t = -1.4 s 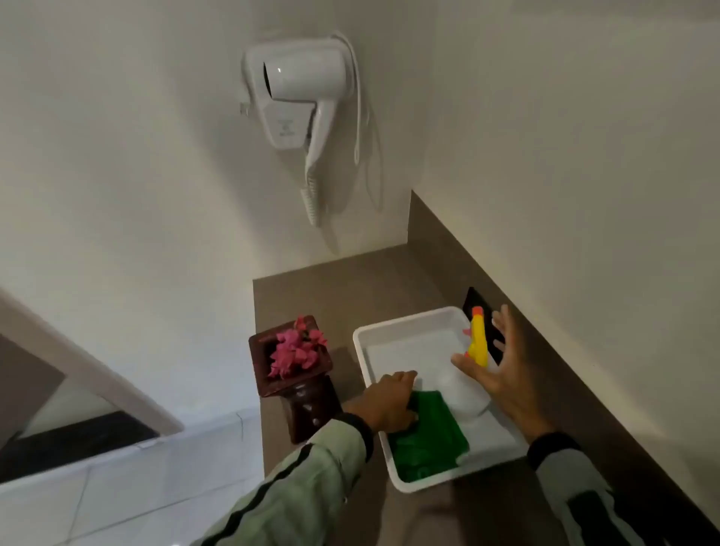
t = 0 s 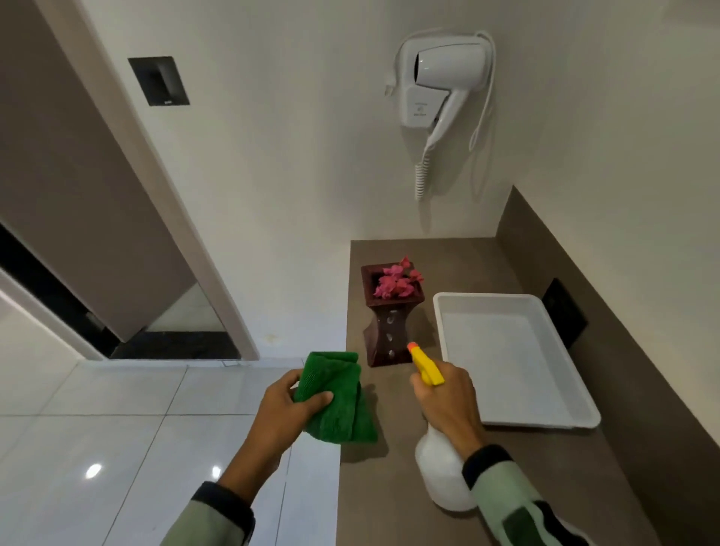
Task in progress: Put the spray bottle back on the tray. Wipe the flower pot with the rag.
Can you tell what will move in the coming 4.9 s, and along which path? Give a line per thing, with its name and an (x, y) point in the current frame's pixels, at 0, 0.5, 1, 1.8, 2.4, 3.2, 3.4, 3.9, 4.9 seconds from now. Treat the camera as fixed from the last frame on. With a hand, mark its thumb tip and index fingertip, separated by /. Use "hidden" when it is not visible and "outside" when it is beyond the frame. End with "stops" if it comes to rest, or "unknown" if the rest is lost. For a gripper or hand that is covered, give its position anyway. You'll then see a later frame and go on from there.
green rag: (336, 397) (381, 402) (402, 391) (452, 397) (413, 370) (421, 333) (397, 353) (433, 351) (411, 368)
white spray bottle with yellow nozzle: (442, 441) (544, 376) (567, 372) stops
left hand: (330, 392)/(321, 372) (377, 389)/(371, 377) (403, 375)/(398, 366) (411, 315)/(401, 281) (409, 319)/(398, 279) stops
right hand: (417, 370)/(424, 390) (554, 310)/(560, 334) (564, 349)/(576, 363) (450, 386)/(466, 370) (382, 374)/(418, 352) (393, 334)/(443, 325) (367, 354)/(407, 338) (409, 357)/(451, 342) (369, 394)/(410, 360)

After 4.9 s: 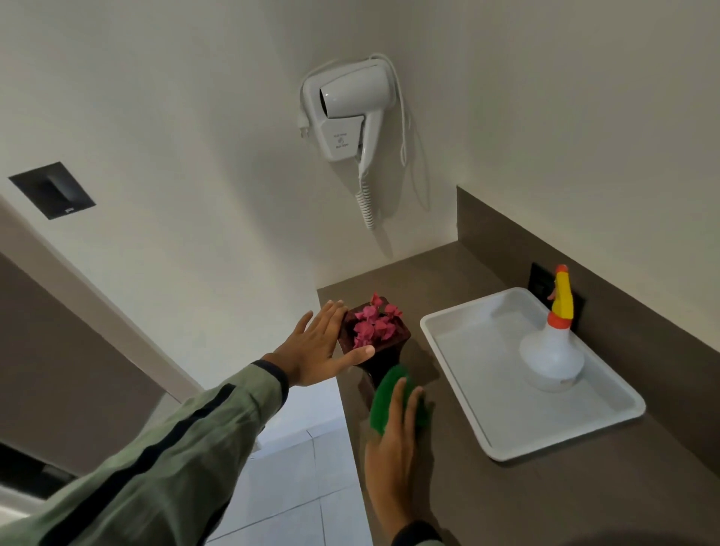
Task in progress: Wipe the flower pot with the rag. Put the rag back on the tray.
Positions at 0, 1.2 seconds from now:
green rag: (396, 402) (511, 377)
left hand: (368, 350)/(346, 305) (493, 370)/(468, 350)
right hand: (360, 452)/(392, 394) (519, 354)/(533, 340)

